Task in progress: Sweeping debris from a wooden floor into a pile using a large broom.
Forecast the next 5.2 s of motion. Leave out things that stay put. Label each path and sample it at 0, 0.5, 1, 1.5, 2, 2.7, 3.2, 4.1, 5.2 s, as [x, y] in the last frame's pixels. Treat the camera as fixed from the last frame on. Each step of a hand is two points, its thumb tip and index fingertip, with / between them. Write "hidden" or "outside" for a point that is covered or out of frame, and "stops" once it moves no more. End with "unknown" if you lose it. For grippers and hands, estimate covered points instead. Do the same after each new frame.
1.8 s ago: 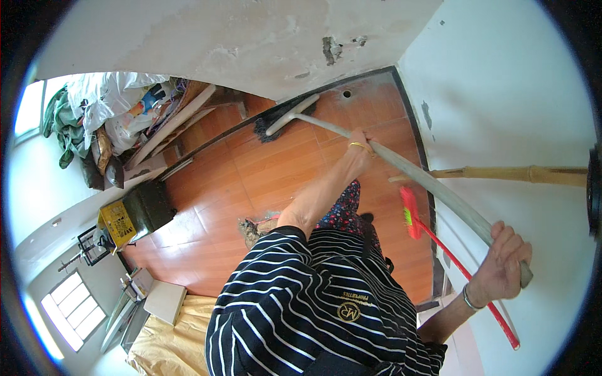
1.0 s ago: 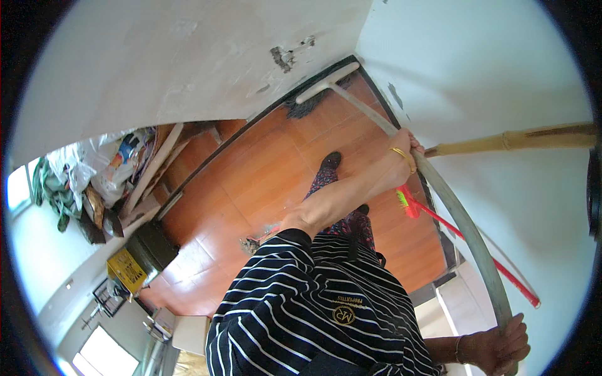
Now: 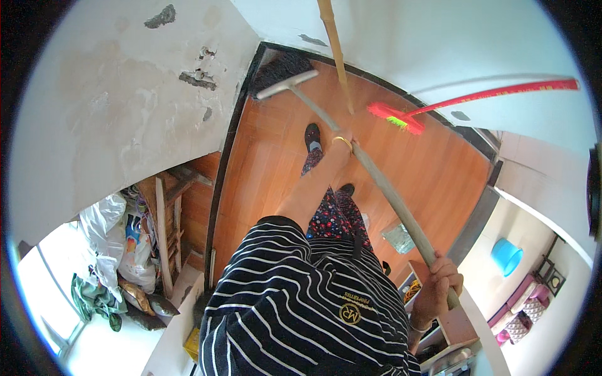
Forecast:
dark gray string mop with a long pale handle: [359, 153] [372, 189] [349, 154] [311, 136] [300, 200] [290, 188] [267, 144] [280, 154] [289, 149]
left hand: [349, 131]/[353, 135] [395, 195]/[395, 199] [364, 178]/[362, 178] [321, 162]/[319, 164] [303, 218]/[302, 223] [298, 215]/[297, 220] [272, 161]/[269, 161] [288, 177]/[286, 180] [307, 169]/[306, 173]
right hand: [445, 277]/[443, 285] [486, 352]/[484, 345] [433, 347]/[427, 351] [327, 301]/[338, 294] [288, 343]/[296, 336] [280, 332]/[279, 333] [242, 274]/[241, 276] [270, 309]/[274, 315] [348, 323]/[357, 321]

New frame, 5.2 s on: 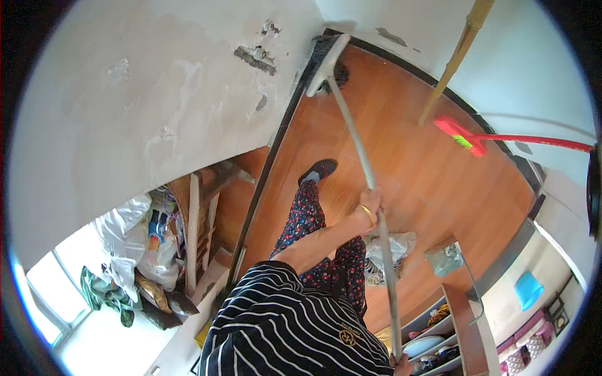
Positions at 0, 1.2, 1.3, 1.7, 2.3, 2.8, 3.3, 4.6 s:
dark gray string mop with a long pale handle: [364, 162] [381, 117] [379, 108] [364, 91] [362, 86] [361, 84] [368, 90] [369, 88]
left hand: [380, 188]/[380, 193] [343, 85]/[337, 82] [339, 73]/[334, 70] [338, 51]/[332, 43] [328, 54]/[327, 54] [336, 50]/[331, 50] [352, 52]/[350, 53] [340, 48]/[337, 44]
right hand: [393, 357]/[402, 355] [395, 173]/[400, 159] [395, 170]/[401, 154] [372, 143]/[378, 129] [372, 133]/[378, 120] [366, 128]/[371, 117] [370, 139]/[376, 127] [374, 143]/[379, 131]

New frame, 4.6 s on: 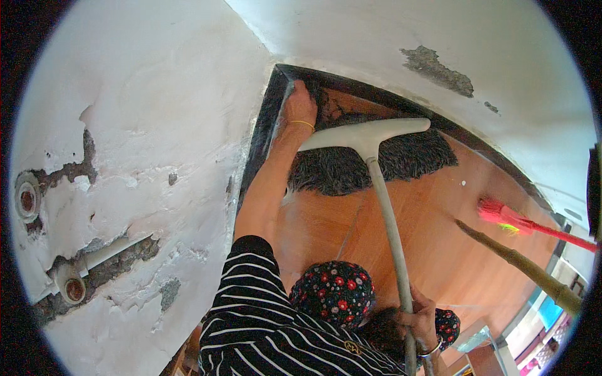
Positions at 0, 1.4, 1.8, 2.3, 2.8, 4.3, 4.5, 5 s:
dark gray string mop with a long pale handle: [382, 193] [382, 195] [385, 201] [403, 218] [389, 196] [371, 193] [370, 190] [405, 209]
left hand: [311, 100]/[305, 91] [306, 102]/[303, 93] [300, 123]/[296, 120] [308, 114]/[301, 106] [315, 107]/[314, 97] [298, 102]/[297, 103] [303, 100]/[302, 101] [381, 126]/[379, 122]
right hand: [397, 318]/[404, 283] [394, 322]/[404, 281] [408, 328]/[414, 289] [417, 352]/[428, 315] [406, 327]/[416, 285] [396, 321]/[402, 284] [394, 321]/[402, 282] [399, 336]/[411, 305]

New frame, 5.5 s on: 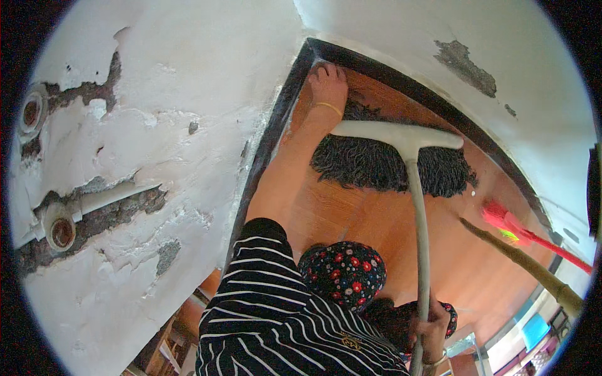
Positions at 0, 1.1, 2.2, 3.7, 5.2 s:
dark gray string mop with a long pale handle: [417, 196] [409, 208] [398, 226] [389, 196] [383, 181]
left hand: [338, 85]/[338, 74] [279, 142]/[276, 144] [294, 116]/[292, 117] [307, 112]/[306, 107] [330, 74]/[328, 76]
right hand: [415, 325]/[426, 288] [437, 322]/[442, 284] [418, 344]/[426, 312] [406, 323]/[418, 286] [387, 312]/[399, 285]

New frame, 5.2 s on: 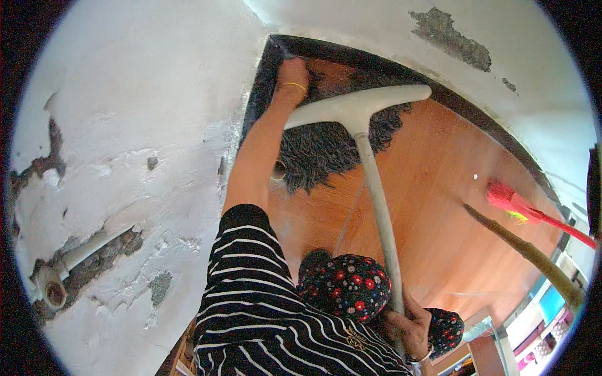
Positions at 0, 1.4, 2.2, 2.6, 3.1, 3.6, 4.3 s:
dark gray string mop with a long pale handle: [373, 179] [432, 210] [413, 208] [416, 221] [407, 201] [398, 196] [428, 236]
left hand: [305, 69]/[303, 71] [347, 94]/[347, 94] [305, 126]/[303, 126] [300, 147]/[301, 148] [294, 105]/[294, 108] [294, 93]/[295, 94] [314, 195]/[313, 195]
right hand: [390, 318]/[402, 288] [430, 346]/[443, 318] [430, 330]/[440, 300] [431, 347]/[443, 318] [425, 331]/[435, 301] [421, 328]/[432, 296] [451, 365]/[461, 338]

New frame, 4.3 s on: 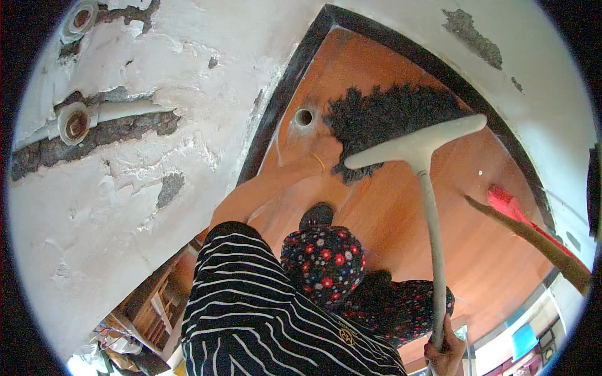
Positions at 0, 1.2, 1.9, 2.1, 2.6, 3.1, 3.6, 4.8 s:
dark gray string mop with a long pale handle: [430, 202] [415, 263] outside outside outside outside outside outside
left hand: [331, 150]/[330, 151] [436, 349]/[465, 334] [444, 307]/[448, 298] [436, 316]/[440, 296] [443, 326]/[446, 314] outside outside [382, 334]/[389, 332]
right hand: [433, 343]/[446, 315] outside/[450, 372] unknown

